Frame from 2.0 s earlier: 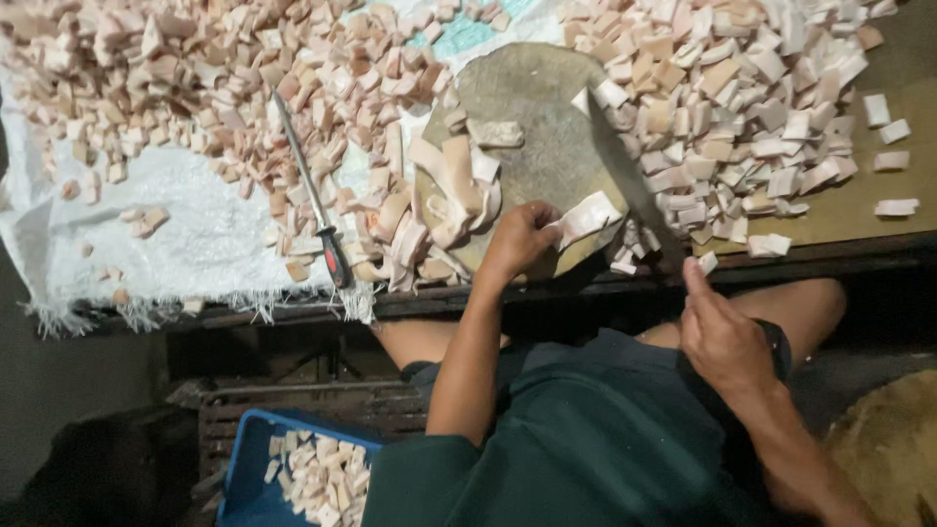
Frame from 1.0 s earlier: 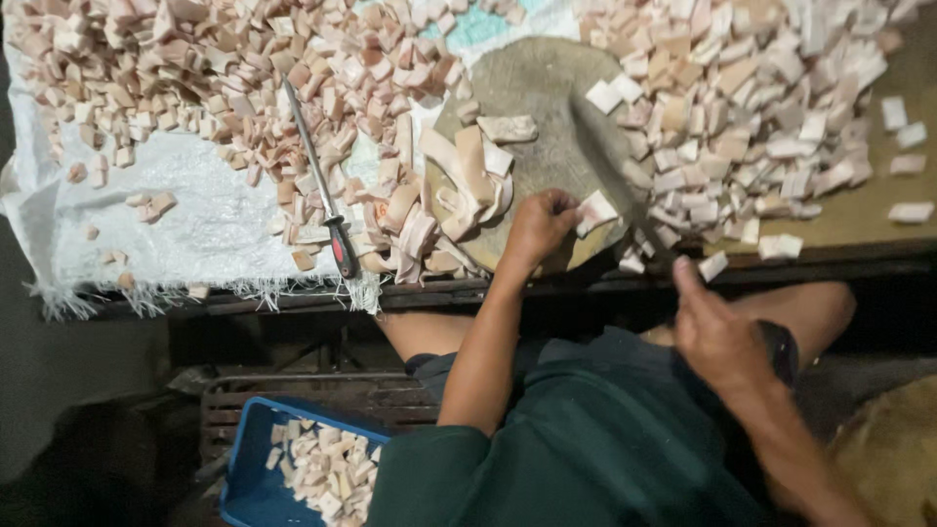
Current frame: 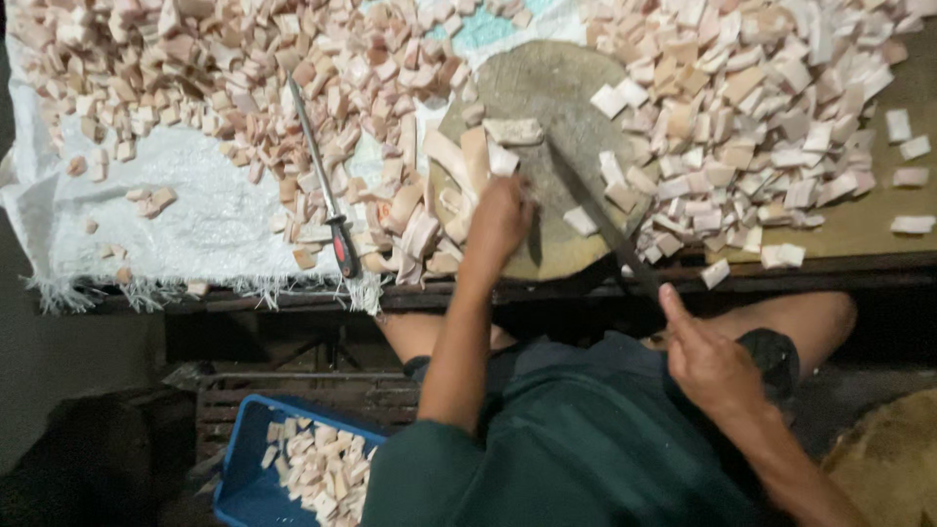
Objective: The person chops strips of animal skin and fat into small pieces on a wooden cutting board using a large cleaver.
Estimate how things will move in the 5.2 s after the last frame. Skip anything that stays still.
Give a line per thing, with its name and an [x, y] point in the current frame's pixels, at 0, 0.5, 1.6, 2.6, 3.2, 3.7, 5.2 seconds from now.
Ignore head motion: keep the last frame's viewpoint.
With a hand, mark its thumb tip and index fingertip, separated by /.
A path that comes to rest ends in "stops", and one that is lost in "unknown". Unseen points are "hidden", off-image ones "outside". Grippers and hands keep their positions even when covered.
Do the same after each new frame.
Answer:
large cleaver: [597, 215] [601, 222] [738, 150] [639, 201] [670, 129] [700, 147] [707, 147]
short mottled fat strip: [512, 132] [517, 145] [602, 219] [587, 231] hidden hidden hidden
tan skin strip: [476, 155] [476, 155] [476, 155] [476, 155] [476, 165] [548, 149] [600, 214]
left hand: [533, 203]/[527, 186] [495, 149]/[494, 136] [575, 232]/[575, 217] [545, 227]/[542, 205] [497, 202]/[454, 174] [533, 203]/[538, 169] [582, 238]/[573, 225]
right hand: [673, 335]/[667, 287] [694, 333]/[684, 290] [732, 314]/[739, 304] [697, 336]/[702, 301] [727, 262]/[726, 215] [710, 296]/[730, 253] [713, 314]/[721, 307]

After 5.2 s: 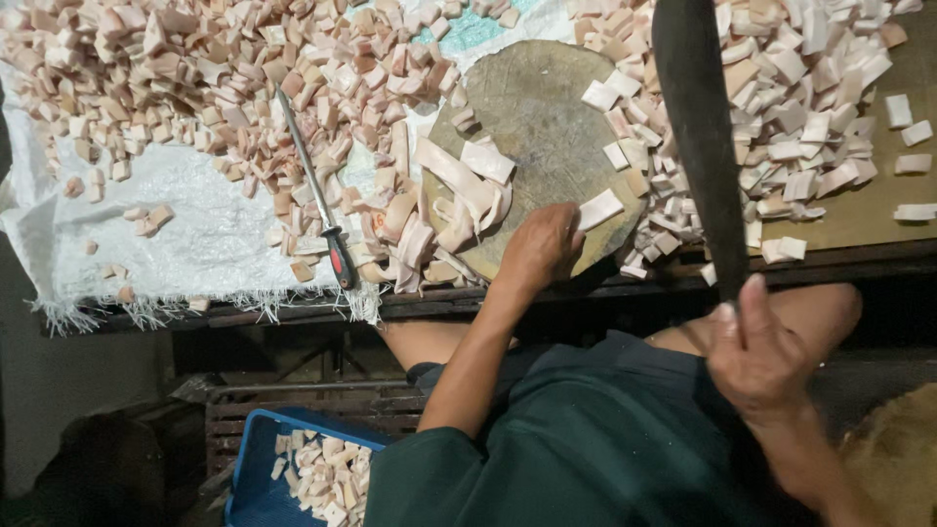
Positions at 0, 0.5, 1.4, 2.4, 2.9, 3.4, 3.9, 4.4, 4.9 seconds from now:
large cleaver: [703, 139] [672, 151] [676, 119] [684, 164] [655, 191] [652, 183] [716, 135] [661, 161] [656, 162]
long wide skin strip: [454, 174] [454, 174] [448, 178] [554, 172] [576, 189] [597, 191] [595, 228] stops
left hand: [580, 234]/[571, 221] [581, 238]/[570, 219] [505, 216]/[450, 188] [528, 194]/[525, 172] [574, 213]/[556, 206] [561, 233]/[554, 210] [558, 264]/[560, 238] [568, 260]/[563, 240] [577, 251]/[567, 237]
right hand: [714, 308]/[722, 301] [697, 319]/[708, 330] [723, 252]/[729, 208] [720, 309]/[733, 268] [704, 319]/[713, 277] [704, 304]/[707, 260] [737, 308]/[753, 283] [717, 311]/[722, 292] [712, 323]/[717, 304]

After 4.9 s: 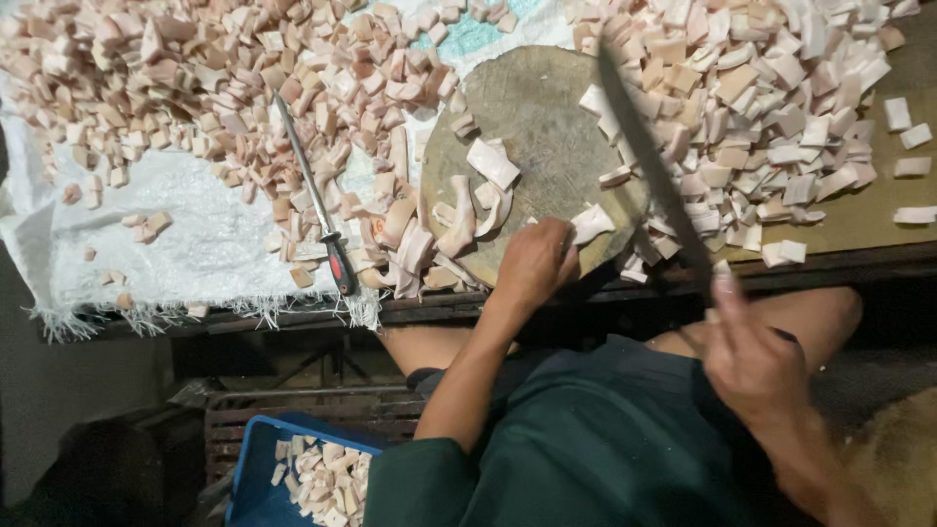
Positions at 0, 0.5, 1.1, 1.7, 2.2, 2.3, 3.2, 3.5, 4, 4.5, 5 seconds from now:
large cleaver: [653, 161] [650, 160] [695, 145] [586, 204] [590, 203] [603, 188] [575, 214] [611, 213] [673, 65] [763, 83] [626, 160]
long wide skin strip: [589, 224] [590, 211] [573, 225] [569, 225] [570, 220] [568, 219] [563, 226] hidden hidden hidden hidden
white rectangular fat piece: [492, 164] [492, 164] [492, 164] [492, 164] [492, 164] [492, 164] [492, 164] [493, 159] [493, 158] [562, 140] [601, 218]
left hand: [575, 251]/[566, 236] [582, 230]/[575, 220] [548, 261]/[539, 239] [559, 252]/[550, 243] [571, 240]/[560, 238] [572, 239]/[559, 237] [546, 234]/[535, 220] [521, 188]/[494, 152] [516, 182]/[489, 160] [542, 182]/[545, 149] [569, 235]/[577, 225]
right hand: [710, 322]/[715, 302] [708, 316]/[715, 272] [710, 313]/[712, 298] [672, 318]/[674, 306] [675, 326]/[669, 306] [682, 326]/[679, 290] [663, 327]/[653, 286] [686, 341]/[686, 300] [744, 166]/[734, 125] [771, 211]/[799, 159] [684, 292]/[691, 250]

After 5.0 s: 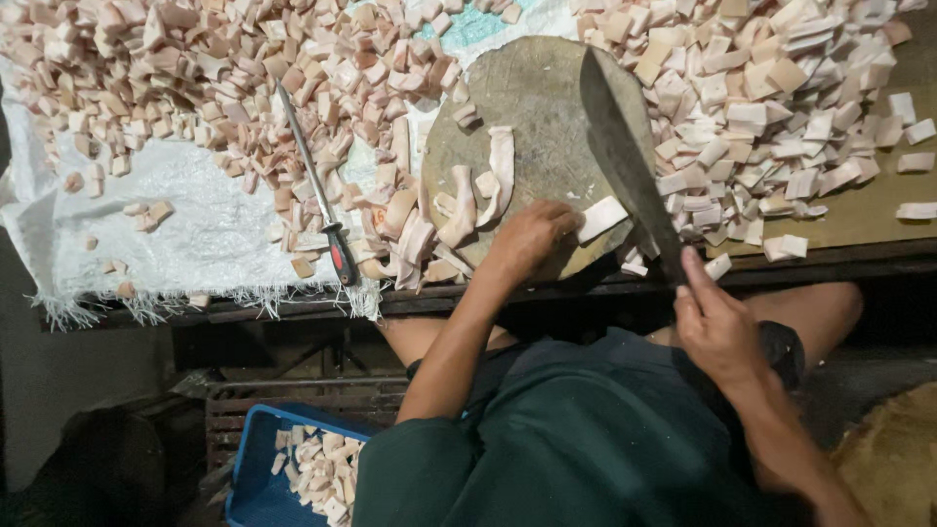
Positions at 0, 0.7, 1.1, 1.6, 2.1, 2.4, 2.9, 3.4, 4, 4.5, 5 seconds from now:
large cleaver: [627, 161] [632, 175] [630, 197] [700, 121] [714, 150] [688, 134] [678, 152] [669, 157] [666, 133] [636, 165] [612, 187]
long thin skin strip: [501, 174] [501, 174] [501, 174] [508, 190] [621, 209] [625, 205] [626, 214] [622, 213] [597, 220] [594, 214] [588, 214]
left hand: [569, 235]/[577, 226] [560, 245]/[565, 239] [522, 219]/[489, 183] [512, 218]/[496, 211] [587, 222]/[575, 211] [581, 245]/[582, 206] [586, 238]/[581, 213] [598, 233]/[587, 209] [559, 248]/[552, 229] [572, 235]/[563, 219] [579, 237]/[563, 220]
right hand: [683, 293]/[690, 252] [697, 325]/[714, 318] [692, 333]/[700, 295] [739, 249]/[739, 206] [740, 280]/[759, 237] [733, 300]/[748, 253] [726, 307]/[733, 253] [724, 309]/[725, 261] [717, 305]/[739, 301] [698, 299]/[712, 281] [690, 309]/[706, 287]

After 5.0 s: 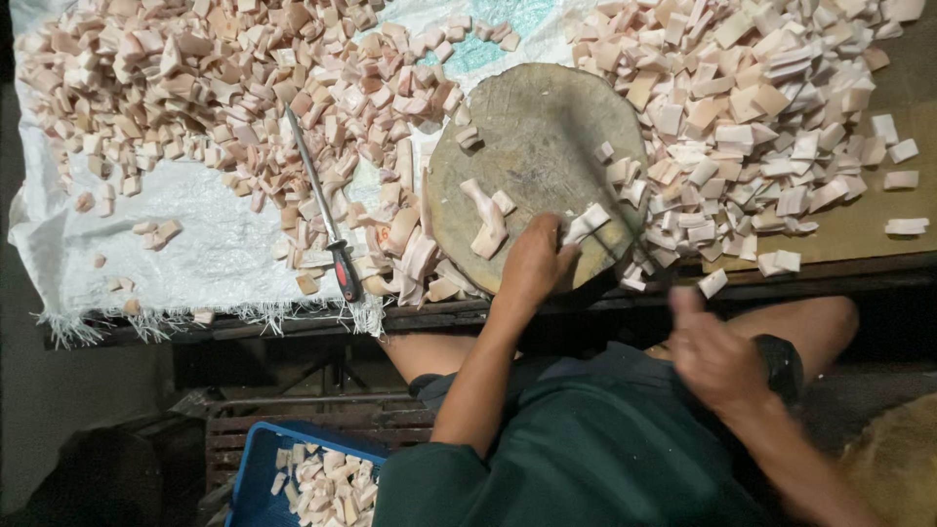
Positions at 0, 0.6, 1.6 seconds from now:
large cleaver: [608, 198] [582, 245] [657, 188]
bent pink skin strip: [488, 220] [486, 229] [600, 214]
left hand: [577, 247]/[560, 231] [500, 260]/[474, 242] [571, 251]/[584, 233]
right hand: [687, 316]/[702, 295] [698, 353]/[677, 306] [710, 306]/[718, 264]

